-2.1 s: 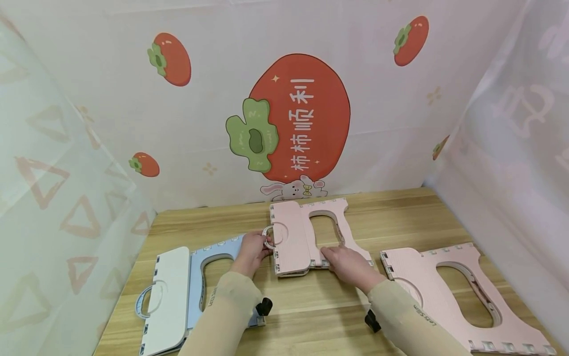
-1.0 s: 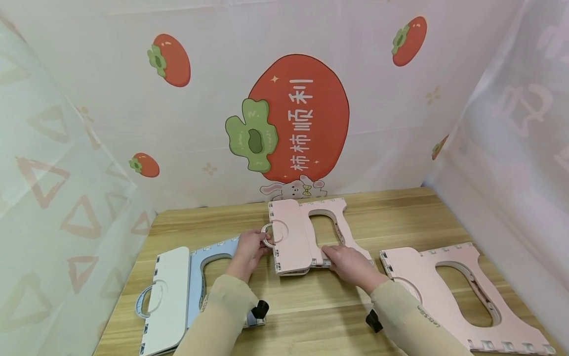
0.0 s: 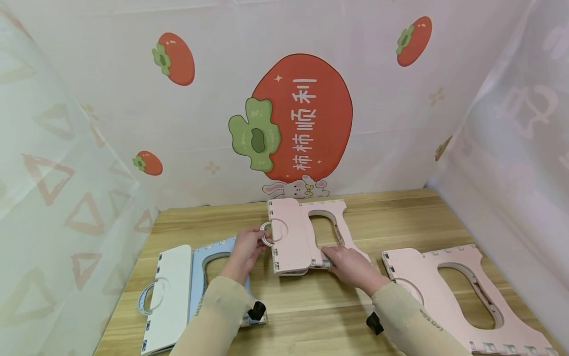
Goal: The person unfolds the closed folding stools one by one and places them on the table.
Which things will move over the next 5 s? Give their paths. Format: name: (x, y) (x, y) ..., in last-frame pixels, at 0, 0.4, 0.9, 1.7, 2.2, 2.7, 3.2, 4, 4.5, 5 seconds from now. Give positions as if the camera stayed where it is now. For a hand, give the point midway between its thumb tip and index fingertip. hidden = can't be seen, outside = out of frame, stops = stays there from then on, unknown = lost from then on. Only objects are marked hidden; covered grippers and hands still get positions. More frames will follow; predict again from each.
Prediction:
left hand: (262, 231) (261, 231) (260, 230) (260, 230) (258, 230) (255, 228) (256, 224) (256, 218) (256, 215) (258, 210)

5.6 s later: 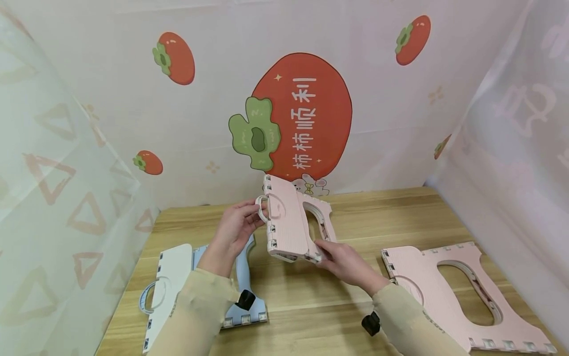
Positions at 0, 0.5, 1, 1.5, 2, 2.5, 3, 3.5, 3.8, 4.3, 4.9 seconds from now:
left hand: (257, 203) (262, 196) (265, 193) (269, 190) (273, 187) (278, 184) (280, 186) (283, 187) (284, 197) (297, 234) (302, 241)

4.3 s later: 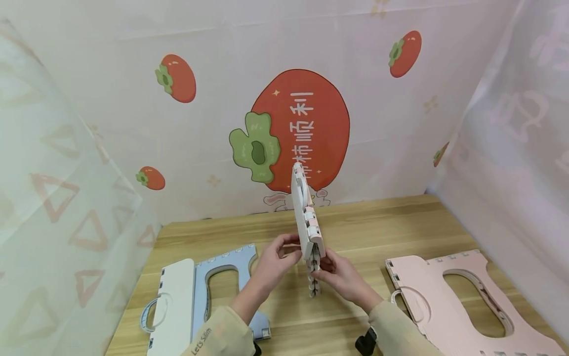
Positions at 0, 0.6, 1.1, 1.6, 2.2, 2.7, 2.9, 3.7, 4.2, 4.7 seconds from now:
left hand: (299, 244) (304, 251) (306, 252) (307, 259) (303, 259) (297, 261) (296, 262) (292, 265) (289, 267) (288, 268)
right hand: (308, 262) (306, 261) (307, 262) (308, 263) (308, 263) (310, 264) (313, 265) (319, 263) (323, 263) (326, 263)

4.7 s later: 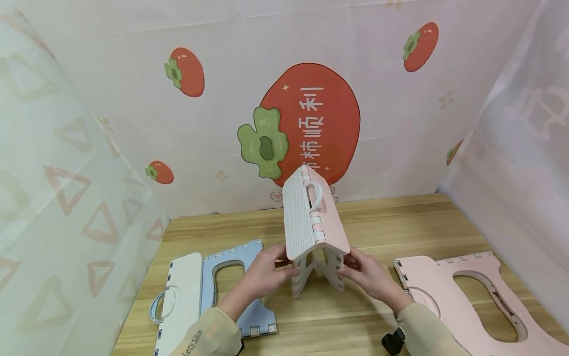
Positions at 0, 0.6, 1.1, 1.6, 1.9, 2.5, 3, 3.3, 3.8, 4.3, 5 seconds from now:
left hand: (294, 265) (293, 266) (292, 266) (292, 266) (291, 266) (291, 266) (290, 267) (290, 267) (290, 267) (290, 267) (264, 242)
right hand: (333, 261) (336, 261) (337, 262) (338, 262) (339, 262) (340, 262) (341, 261) (342, 261) (341, 261) (342, 262) (370, 240)

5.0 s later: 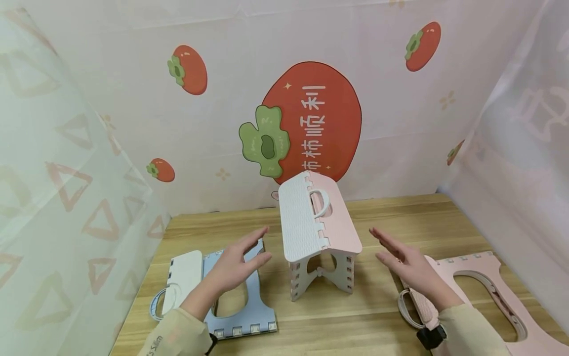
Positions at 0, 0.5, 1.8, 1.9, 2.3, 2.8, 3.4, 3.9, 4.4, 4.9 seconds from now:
left hand: (265, 242) (288, 224) (304, 227) (304, 227) unknown
right hand: (372, 240) (352, 225) (328, 226) (328, 226) unknown

